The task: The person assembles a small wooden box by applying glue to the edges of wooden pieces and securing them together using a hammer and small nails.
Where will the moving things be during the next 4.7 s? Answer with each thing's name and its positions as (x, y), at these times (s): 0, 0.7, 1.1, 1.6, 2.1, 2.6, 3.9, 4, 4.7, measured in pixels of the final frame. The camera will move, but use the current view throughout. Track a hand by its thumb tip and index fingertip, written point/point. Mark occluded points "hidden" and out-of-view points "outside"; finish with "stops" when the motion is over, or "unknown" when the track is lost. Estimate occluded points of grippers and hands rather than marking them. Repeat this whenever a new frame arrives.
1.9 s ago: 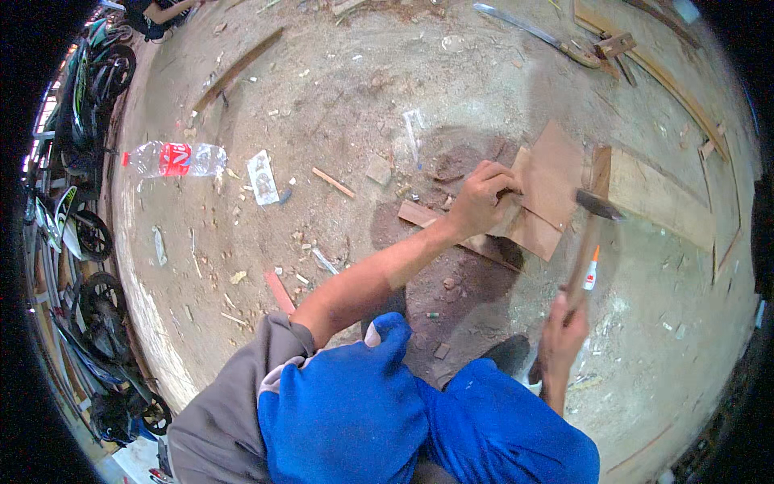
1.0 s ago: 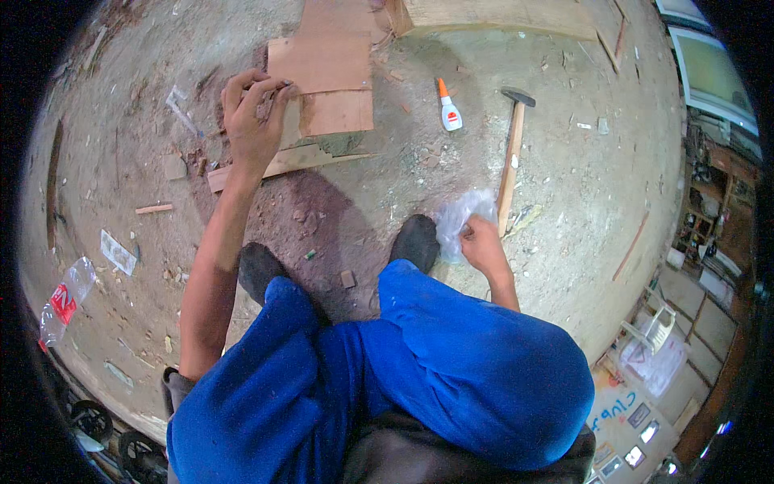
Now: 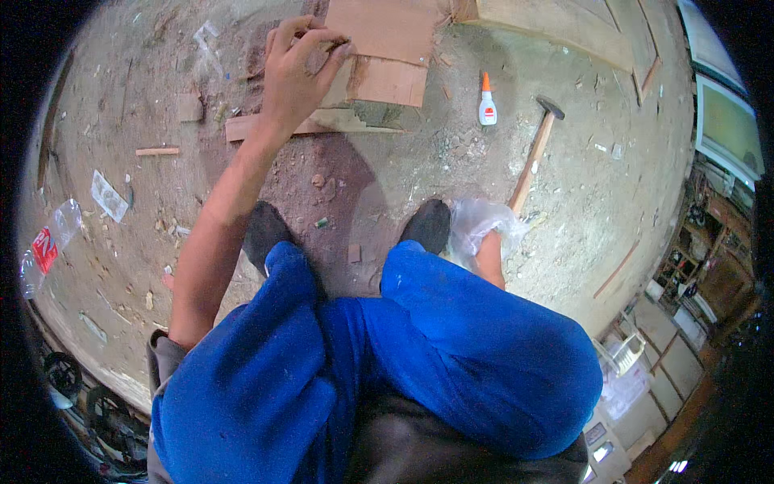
hammer with wooden handle: (536, 150) (536, 150) (536, 150) (536, 150) (536, 150) (536, 150) (535, 163) (550, 156) (430, 106)
clear plastic bag: (484, 225) (523, 219) outside hidden hidden hidden hidden hidden hidden
small plywood box: (377, 48) (388, 61) (388, 61) (388, 61) (388, 61) (388, 61) (385, 51) (387, 50) (396, 53)
left hand: (345, 49)/(338, 36) (318, 84)/(290, 50) (248, 155)/(222, 133) (200, 240)/(182, 233) (195, 235)/(180, 229) (265, 128)/(258, 97) (346, 52)/(337, 45) stops
right hand: (462, 234)/(471, 216) (588, 262)/(585, 252) unknown

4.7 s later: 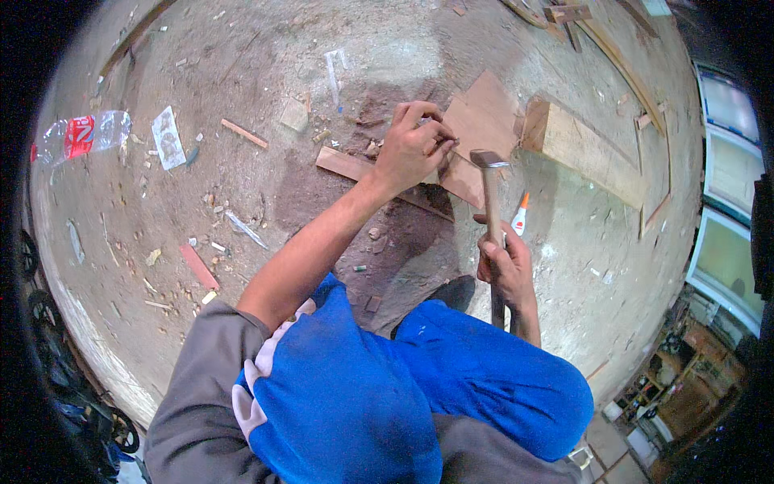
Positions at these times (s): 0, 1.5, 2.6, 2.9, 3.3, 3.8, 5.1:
hammer with wooden handle: (492, 212) (512, 196) (496, 190) (506, 192) (494, 193) (511, 195) (482, 190)
left hand: (448, 144)/(445, 134) (454, 144)/(446, 137) (450, 145)/(441, 138) (449, 148)/(447, 126) (440, 147)/(433, 135) (438, 139)/(432, 141) (433, 133)/(428, 136)
right hand: (485, 243)/(477, 221) (494, 216)/(500, 203) (486, 210)/(493, 211) (491, 212)/(495, 212) (483, 215)/(486, 210) (492, 213)/(494, 212) (477, 210)/(487, 210)

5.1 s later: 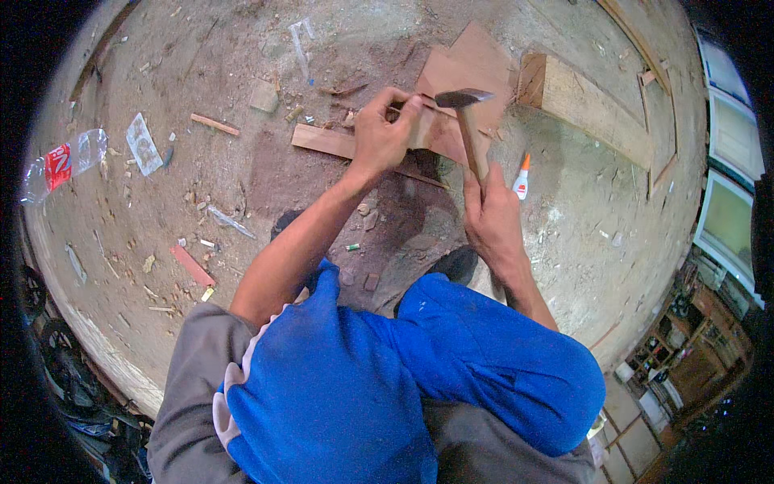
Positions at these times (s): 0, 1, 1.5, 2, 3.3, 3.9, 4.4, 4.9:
hammer with wooden handle: (476, 155) (502, 170) (483, 161) (507, 166) (517, 171) (511, 170) (517, 177) (514, 198)
left hand: (416, 97)/(411, 100) (422, 103)/(416, 108) (416, 98)/(418, 107) (433, 91)/(422, 102) (433, 114)/(423, 123) (443, 122)/(440, 113) (444, 120)/(435, 111) (435, 119)/(418, 119)
right hand: (472, 178)/(483, 177) (473, 179)/(483, 181) (472, 182)/(479, 174) (488, 185)/(488, 187) (494, 176)/(500, 180) (484, 174)/(490, 174) (489, 182)/(488, 185) (494, 195)/(521, 190)

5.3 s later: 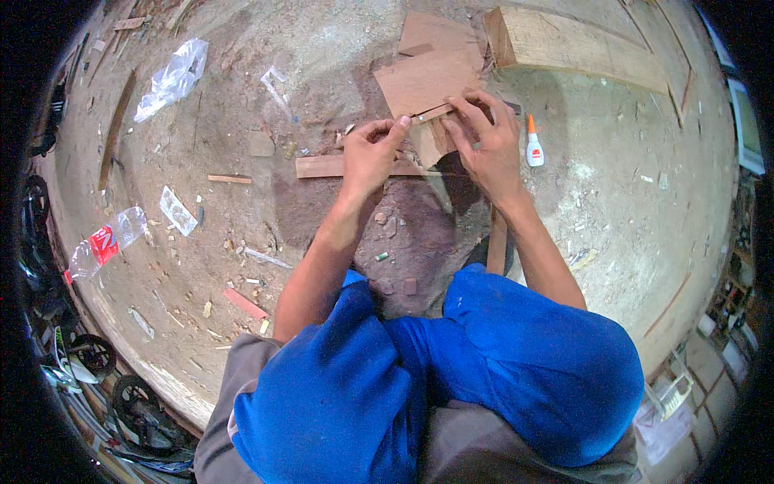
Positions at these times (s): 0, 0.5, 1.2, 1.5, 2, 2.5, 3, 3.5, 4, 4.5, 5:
small plywood box: (429, 94) (434, 100) (434, 100) (434, 100) (434, 100) (436, 103) (435, 102) (440, 100) (442, 92) stops
thin plywood strip: (435, 113) (450, 122) (471, 148) hidden hidden hidden hidden hidden hidden hidden hidden
left hand: (407, 118)/(405, 129) (429, 150)/(423, 158) (463, 178)/(450, 176) (470, 188)/(456, 181) (466, 188)/(454, 180) (386, 107)/(389, 120) (398, 110)/(391, 116) (404, 110)/(396, 114) (411, 110)/(410, 117) (411, 108)/(414, 112) (412, 109)/(416, 113)
right hand: (451, 125)/(459, 99) (463, 124)/(483, 93) (477, 111)/(495, 96) (481, 110)/(491, 105) (503, 107)/(506, 105) (510, 104)/(508, 98) (488, 128)/(481, 101) (464, 130)/(471, 121) (423, 122)/(428, 117) (428, 118)/(430, 112) (426, 113)/(433, 110)

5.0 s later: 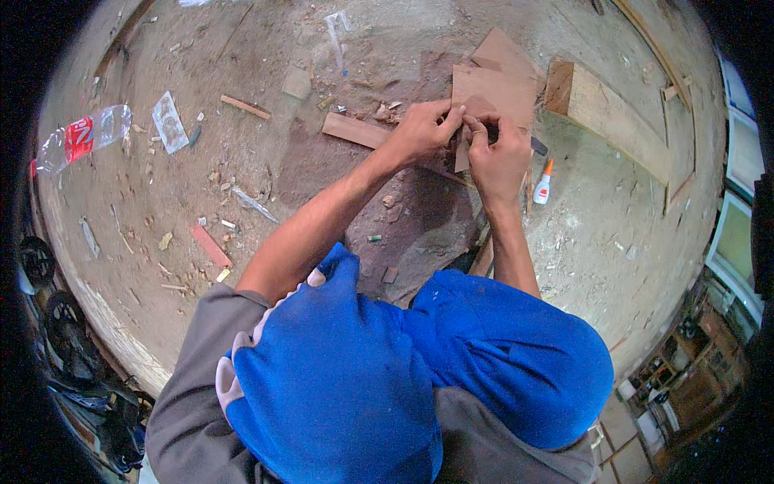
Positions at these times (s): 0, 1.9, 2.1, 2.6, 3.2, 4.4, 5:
hammer with wooden handle: (485, 252) (498, 179) (499, 179) (526, 190) (506, 193) (497, 155) (544, 173)
small plywood box: (492, 104) (493, 105) (494, 105) (489, 109) (489, 109) (472, 87) (462, 70)
left hand: (462, 111)/(459, 115) (472, 123)/(465, 116) (470, 122)/(464, 114) (393, 231)/(392, 194) (460, 175)/(459, 174) (466, 139)/(457, 146) (458, 134)/(449, 140)
right hand: (475, 121)/(482, 121) (493, 213)/(500, 210) (493, 215)/(503, 206) (505, 228)/(512, 224) (495, 226)/(503, 218) (493, 203)/(498, 200) (509, 206)/(514, 201)

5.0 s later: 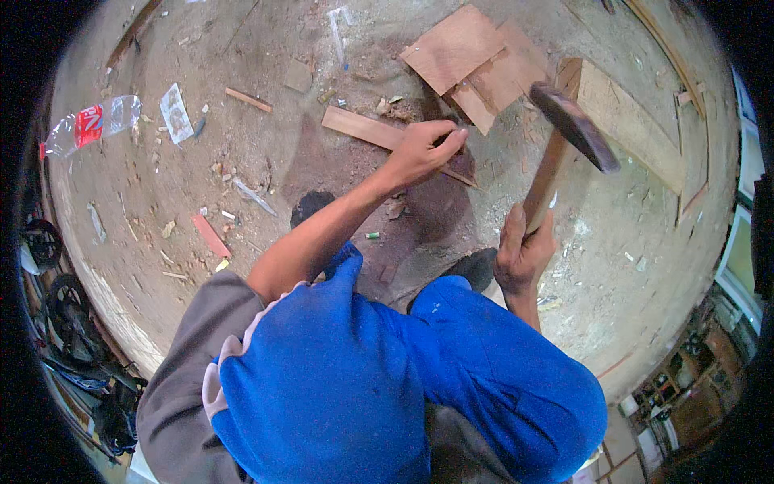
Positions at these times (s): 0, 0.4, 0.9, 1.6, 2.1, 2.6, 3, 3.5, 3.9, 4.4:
hammer with wooden handle: (548, 172) (504, 155) (524, 183) (516, 175) (620, 256) (526, 180) (601, 245) (582, 224) (521, 198) (548, 220)
small plywood box: (464, 65) (464, 61) (473, 94) (475, 92) (479, 98) (478, 96) (479, 105) (484, 109) (481, 109) (488, 111)
left hand: (460, 131)/(451, 137) (441, 56)/(416, 48) (467, 107)/(437, 53) (476, 109)/(443, 54) (482, 105)/(454, 49) (482, 108)/(453, 54) (482, 110)/(470, 69) (482, 112)/(471, 77) (475, 109)/(461, 74) (477, 111)/(455, 70)
right hand: (511, 207)/(517, 203) (489, 198)/(494, 198) (511, 226)/(515, 227) (505, 221)/(508, 226) (555, 241)/(535, 249) (518, 227)/(509, 240) (593, 252)/(565, 240) (554, 237)/(525, 246) (514, 236)/(510, 240) (498, 237)/(504, 236)

